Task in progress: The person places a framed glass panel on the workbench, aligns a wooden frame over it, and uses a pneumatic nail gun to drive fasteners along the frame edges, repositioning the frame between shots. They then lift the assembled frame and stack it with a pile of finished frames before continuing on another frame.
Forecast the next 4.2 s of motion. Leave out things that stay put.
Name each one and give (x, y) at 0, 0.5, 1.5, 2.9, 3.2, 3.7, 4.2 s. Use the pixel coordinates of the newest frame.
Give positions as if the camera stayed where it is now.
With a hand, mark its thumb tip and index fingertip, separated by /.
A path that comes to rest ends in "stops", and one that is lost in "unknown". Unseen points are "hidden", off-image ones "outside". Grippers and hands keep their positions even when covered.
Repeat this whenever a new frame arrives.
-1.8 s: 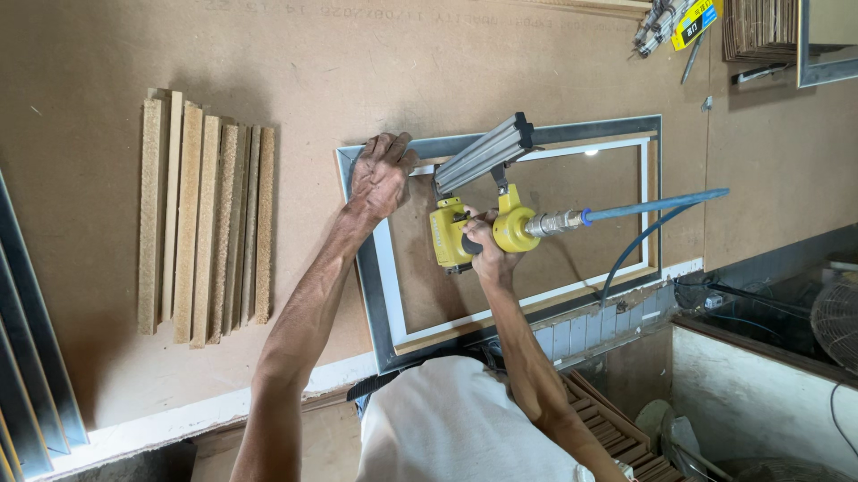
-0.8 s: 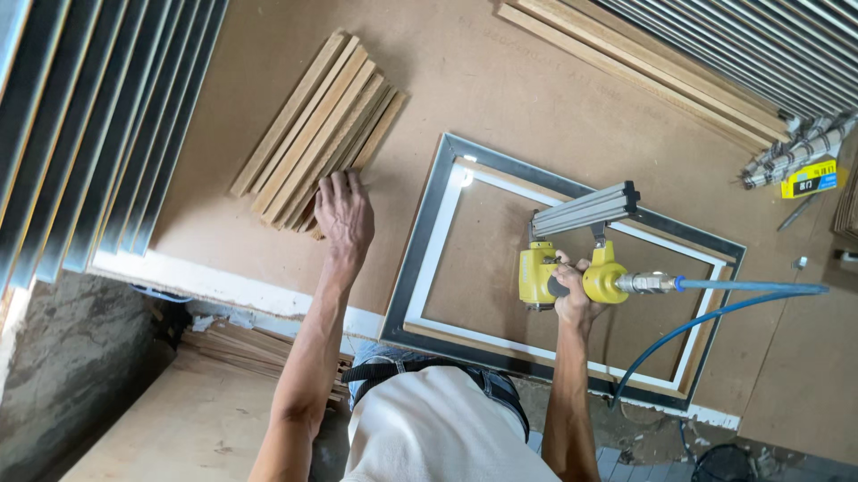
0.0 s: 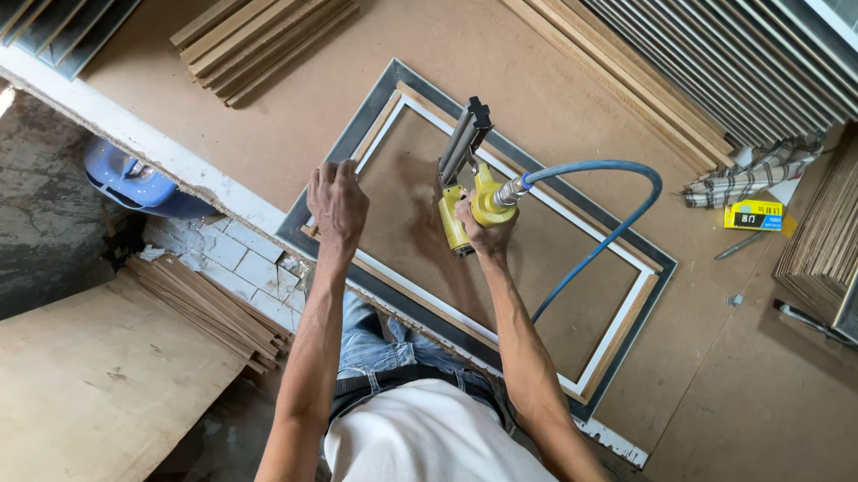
yellow pneumatic nail gun: (472, 190) (470, 183) (420, 105) (352, 192) (365, 196) (646, 344) (700, 425)
short wooden strip: (354, 161) (359, 154) (367, 168) (366, 158) (366, 158) (352, 157) (341, 143)
left hand: (348, 169)/(352, 159) (354, 164)/(349, 159) (361, 174)/(356, 167) (343, 213)/(332, 198) (341, 211)/(333, 199) (334, 195)/(315, 170) (334, 158)/(324, 172)
right hand: (463, 206)/(472, 196) (470, 210)/(477, 209) (457, 149)/(468, 154) (408, 220)/(419, 225) (419, 227)/(428, 229) (649, 358)/(646, 362) (667, 409)/(648, 401)

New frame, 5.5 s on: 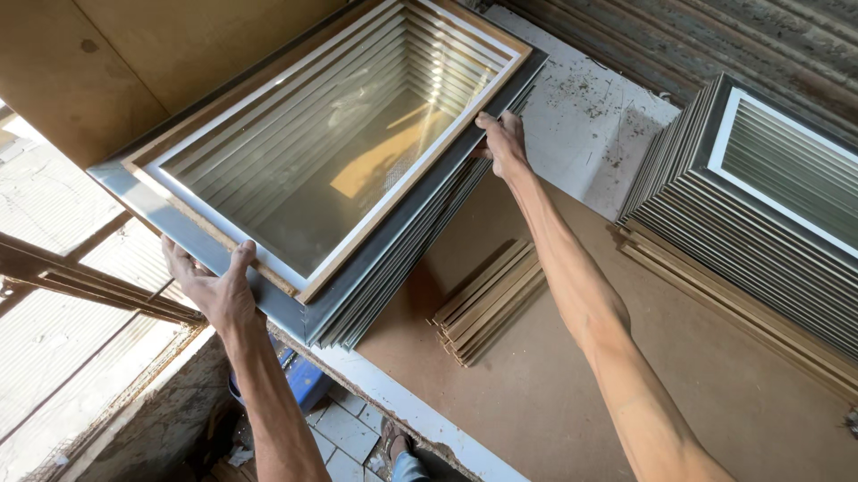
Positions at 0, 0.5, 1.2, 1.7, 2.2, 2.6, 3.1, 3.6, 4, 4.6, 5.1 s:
gray-framed glass panel: (811, 174) (811, 174) (811, 174) (824, 212) (781, 327) (677, 438) (637, 471) (667, 470) stops
long wooden strip: hidden hidden (740, 326) (740, 326) (740, 326) (740, 326) (740, 326) (737, 325) (710, 336) (672, 404) (679, 405)
left hand: (248, 249)/(186, 228) (230, 253)/(169, 241) (615, 395)/(604, 378) (686, 451)/(686, 434) (708, 244)/(705, 207) (559, 318)/(544, 330) (532, 367)/(523, 359) (709, 323)/(718, 315) (689, 334)/(689, 327) (642, 398)/(655, 393) (652, 407)/(662, 395)
right hand: (475, 104)/(475, 107) (517, 210)/(518, 190) outside outside outside outside outside outside outside outside outside

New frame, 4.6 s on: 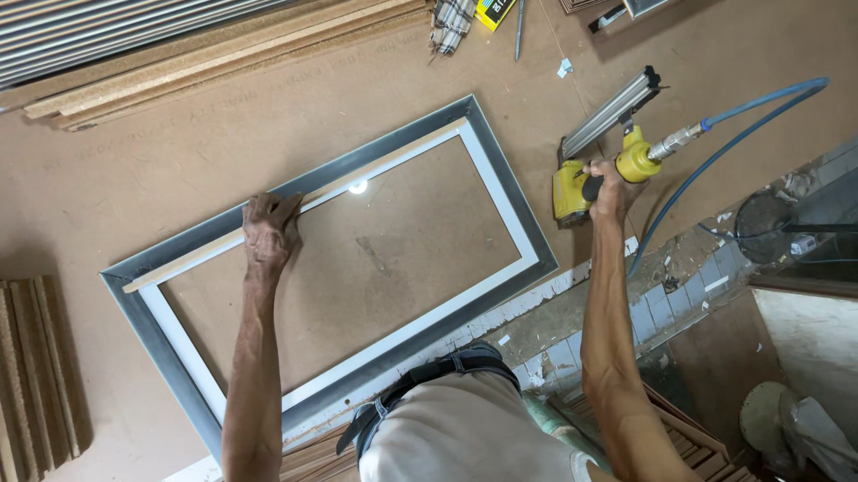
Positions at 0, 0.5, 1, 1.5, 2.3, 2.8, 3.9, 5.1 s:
yellow pneumatic nail gun: (603, 166) (597, 160) (573, 153) (449, 148) (427, 162) (307, 209) (162, 306) (160, 324)
long wooden strip: (302, 205) (305, 200) (303, 207) (293, 216) (296, 216) (309, 201) (312, 190) (278, 188)
left hand: (299, 210)/(300, 195) (313, 209)/(305, 191) (388, 174)/(385, 162) (394, 172)/(390, 162) (395, 171)/(394, 161) (320, 201)/(317, 192) (216, 248)/(213, 233) (223, 265)/(202, 232)
right hand: (599, 161)/(612, 156) (601, 170)/(610, 163) (590, 182)/(596, 178) (490, 181)/(495, 179) (483, 204)/(487, 197) (409, 220)/(412, 211) (317, 269)/(322, 258) (343, 279)/(346, 266)

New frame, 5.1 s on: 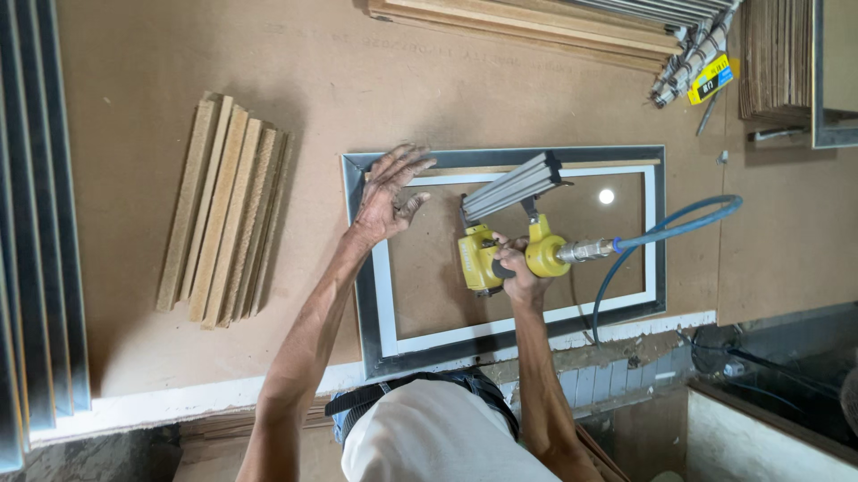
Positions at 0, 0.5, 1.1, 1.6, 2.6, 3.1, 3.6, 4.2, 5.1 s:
yellow pneumatic nail gun: (509, 236) (543, 200) (518, 189) (522, 190) (494, 179) (425, 143) (424, 141) (425, 222) (438, 231)
short wooden strip: hidden hidden (251, 239) (351, 257) (343, 215) (355, 207) (354, 207) (354, 214) (353, 215)
left hand: (426, 198)/(430, 163) (280, 192)/(266, 177) (199, 204)/(161, 183) (352, 264)/(340, 250) (344, 218)/(337, 212) (354, 224)/(347, 217) (356, 228)/(349, 221) (358, 272)/(343, 262) (351, 278)/(343, 273)
right hand: (509, 254)/(519, 244) (541, 212)/(549, 199) (519, 202)/(525, 192) (526, 205)/(532, 198) (507, 194)/(513, 186) (441, 163)/(451, 160) (441, 162)/(450, 158) (445, 240)/(453, 236) (464, 248)/(471, 245)

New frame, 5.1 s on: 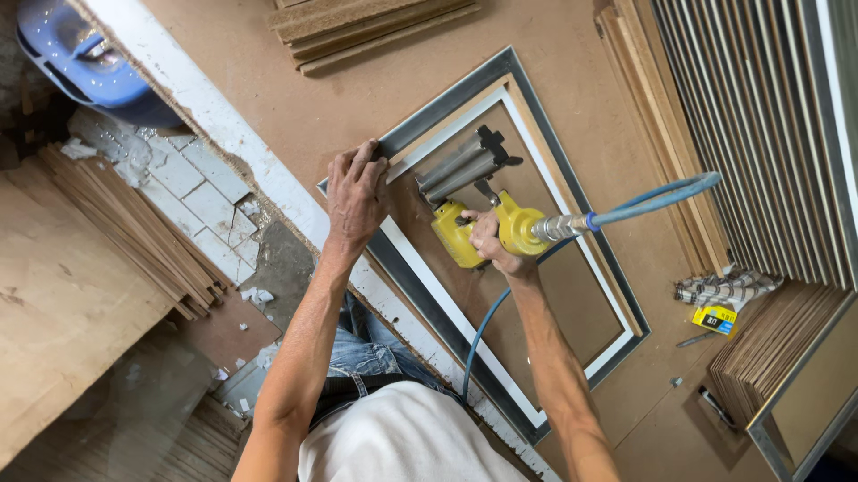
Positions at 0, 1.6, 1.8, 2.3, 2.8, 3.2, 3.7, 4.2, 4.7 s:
yellow pneumatic nail gun: (480, 209) (590, 474) (596, 480) outside outside outside stops
gray-framed glass panel: (485, 249) (667, 339) (527, 285) (528, 297) (517, 296) stops
long wooden strip: (570, 204) (622, 402) (466, 344) (478, 356) (463, 364) stops
short wooden strip: (429, 137) (802, 449) (609, 392) (603, 404) stops
long wooden strip: hidden hidden hidden (674, 175) (674, 175) (638, 178) (582, 221) (556, 247) (554, 246)
left hand: (380, 171)/(380, 160) (857, 453)/outside (640, 435)/(647, 431) (582, 241)/(601, 227) (641, 198)/(666, 184) (633, 180)/(649, 179) (571, 221)/(581, 217) (545, 251)/(556, 248) (556, 272)/(568, 265)
right hand: (482, 242)/(491, 244) (591, 470)/(607, 476) (595, 477)/outside outside outside outside outside outside outside

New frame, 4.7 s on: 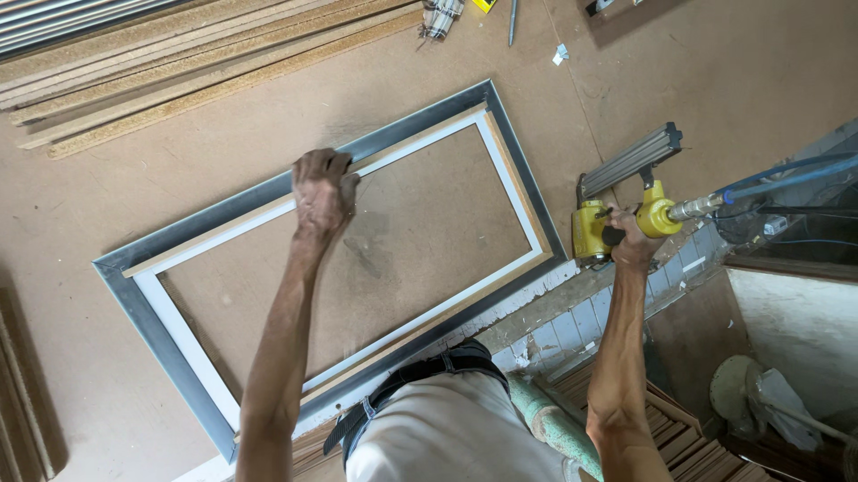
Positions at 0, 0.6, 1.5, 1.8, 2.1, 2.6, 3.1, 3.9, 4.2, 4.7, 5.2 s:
yellow pneumatic nail gun: (622, 208) (617, 208) (503, 160) (506, 162) (489, 175) (410, 195) (408, 201) (295, 247) (311, 248) (365, 216) (341, 200)
long wooden strip: (308, 189) (309, 193) (297, 206) (298, 204) (303, 200) (294, 191) (294, 189) (280, 192) stops
left hand: (357, 175)/(351, 158) (415, 148)/(414, 139) (421, 147)/(419, 141) (420, 151)/(417, 146) (414, 149)/(413, 142) (324, 185)/(320, 181) (321, 185)/(314, 177) (230, 229)/(229, 211) (235, 232)/(235, 214) (87, 291)/(70, 288) (77, 369)/(68, 364)
right hand: (622, 212)/(634, 208) (617, 219)/(634, 207) (504, 172)/(510, 172) (507, 177)/(513, 176) (492, 197)/(499, 192) (415, 215)/(421, 205) (411, 220)/(417, 209) (301, 262)/(305, 253) (318, 268)/(320, 256) (373, 232)/(378, 215) (350, 215)/(351, 197)

